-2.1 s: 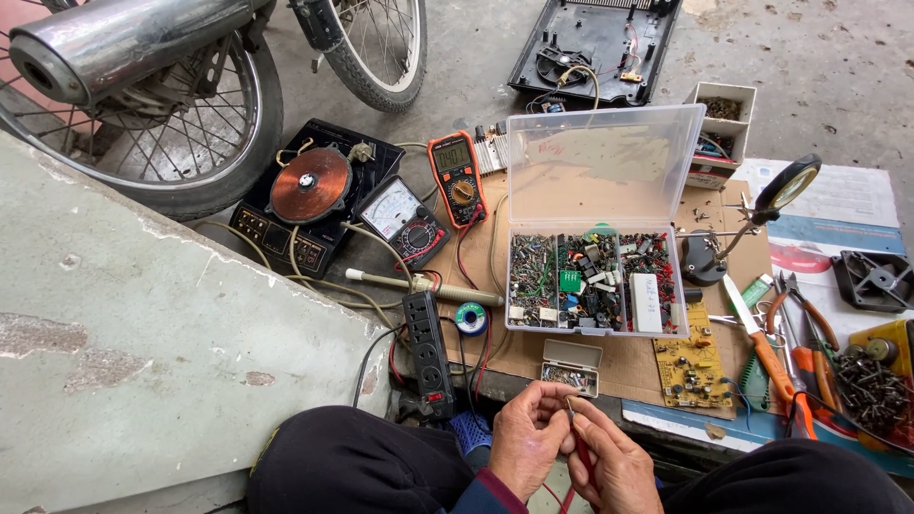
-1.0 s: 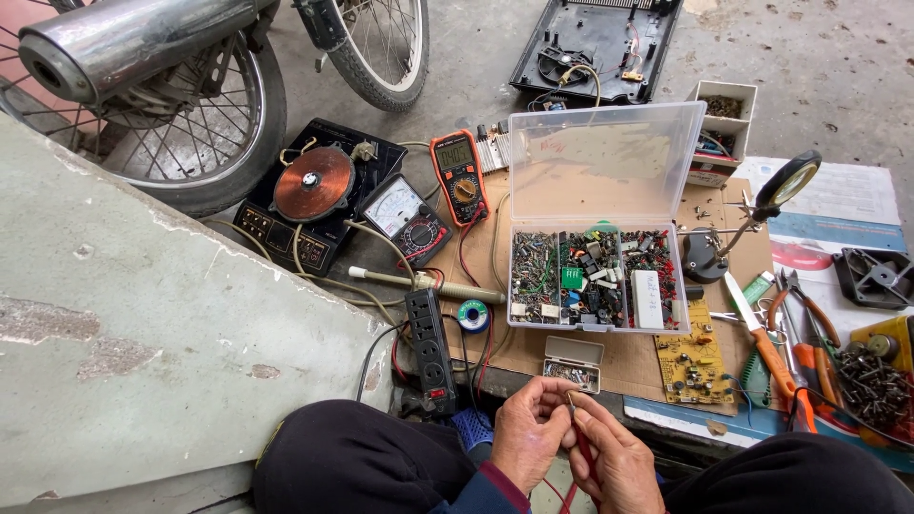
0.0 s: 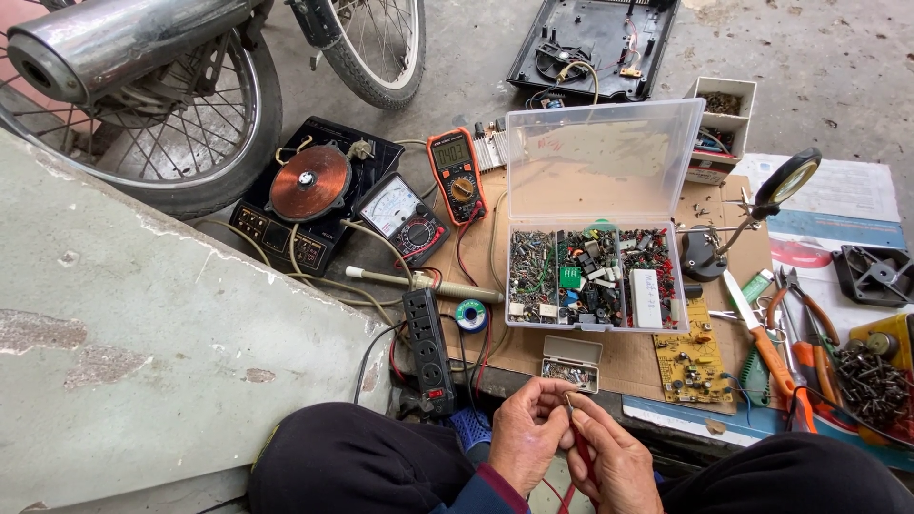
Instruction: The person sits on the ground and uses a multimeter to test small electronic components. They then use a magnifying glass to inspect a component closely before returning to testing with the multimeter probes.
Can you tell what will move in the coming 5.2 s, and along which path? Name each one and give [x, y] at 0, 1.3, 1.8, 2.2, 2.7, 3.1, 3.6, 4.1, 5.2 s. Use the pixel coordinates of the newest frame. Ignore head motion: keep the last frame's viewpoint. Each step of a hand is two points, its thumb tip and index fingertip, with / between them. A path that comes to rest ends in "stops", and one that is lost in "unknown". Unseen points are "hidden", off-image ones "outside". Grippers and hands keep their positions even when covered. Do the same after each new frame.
red multimeter probe: [580, 444] [580, 445] [580, 445] [582, 433] [595, 420] [593, 420] [590, 417] [587, 419] [629, 411]
black multimeter probe: hidden hidden hidden hidden [544, 442] [538, 474] stops
left hand: [564, 417]/[573, 393] [566, 417]/[574, 394] [564, 418]/[574, 395] [566, 407]/[573, 378] [549, 394]/[560, 390] [566, 382]/[570, 374] [569, 383]/[572, 382] [567, 383]/[569, 383] [552, 374]/[552, 379]
right hand: [583, 420]/[571, 397] [583, 419]/[571, 398] [583, 419]/[572, 397] [588, 410]/[569, 383] [602, 390]/[582, 362] [600, 387]/[588, 367] [595, 387]/[583, 365] [593, 389]/[582, 368] [613, 376]/[620, 361]

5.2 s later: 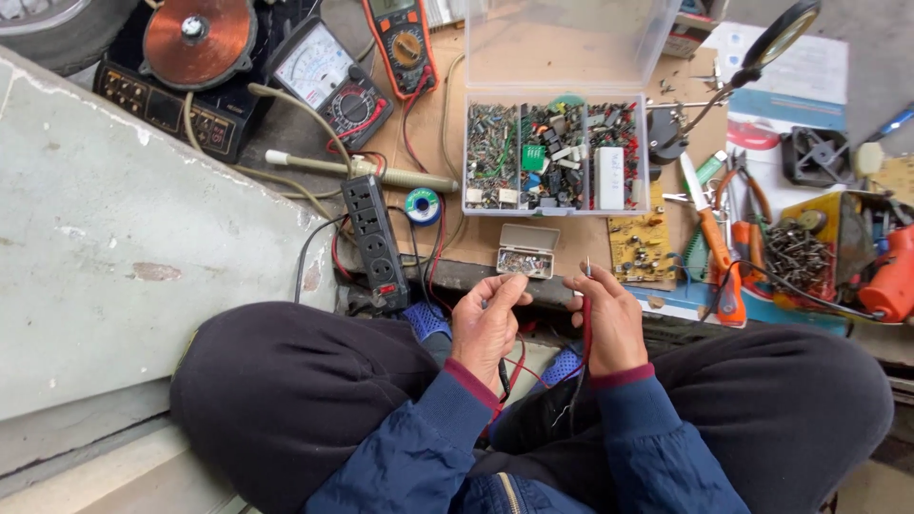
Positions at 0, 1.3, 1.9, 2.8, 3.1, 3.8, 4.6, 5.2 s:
red multimeter probe: [587, 311] [585, 281] stops
black multimeter probe: [503, 374] [511, 347] [510, 333] [512, 343] [500, 349] stops
magnifying glass with clip stand: [781, 36] [781, 36] [787, 22] [752, 124] [530, 244] [501, 262] stops
left hand: [519, 279]/[517, 283] [507, 261]/[513, 264] [505, 253]/[509, 260] [512, 251]/[515, 252] [498, 254]/[500, 254] [494, 258]/[492, 256] [499, 265]/[490, 258] [503, 268]/[492, 257]
right hand: [577, 278]/[582, 263] [747, 131]/[749, 122] [717, 103]/[707, 107] [750, 231]/[676, 224] [576, 315]/[551, 312] [549, 326]/[537, 317] stops

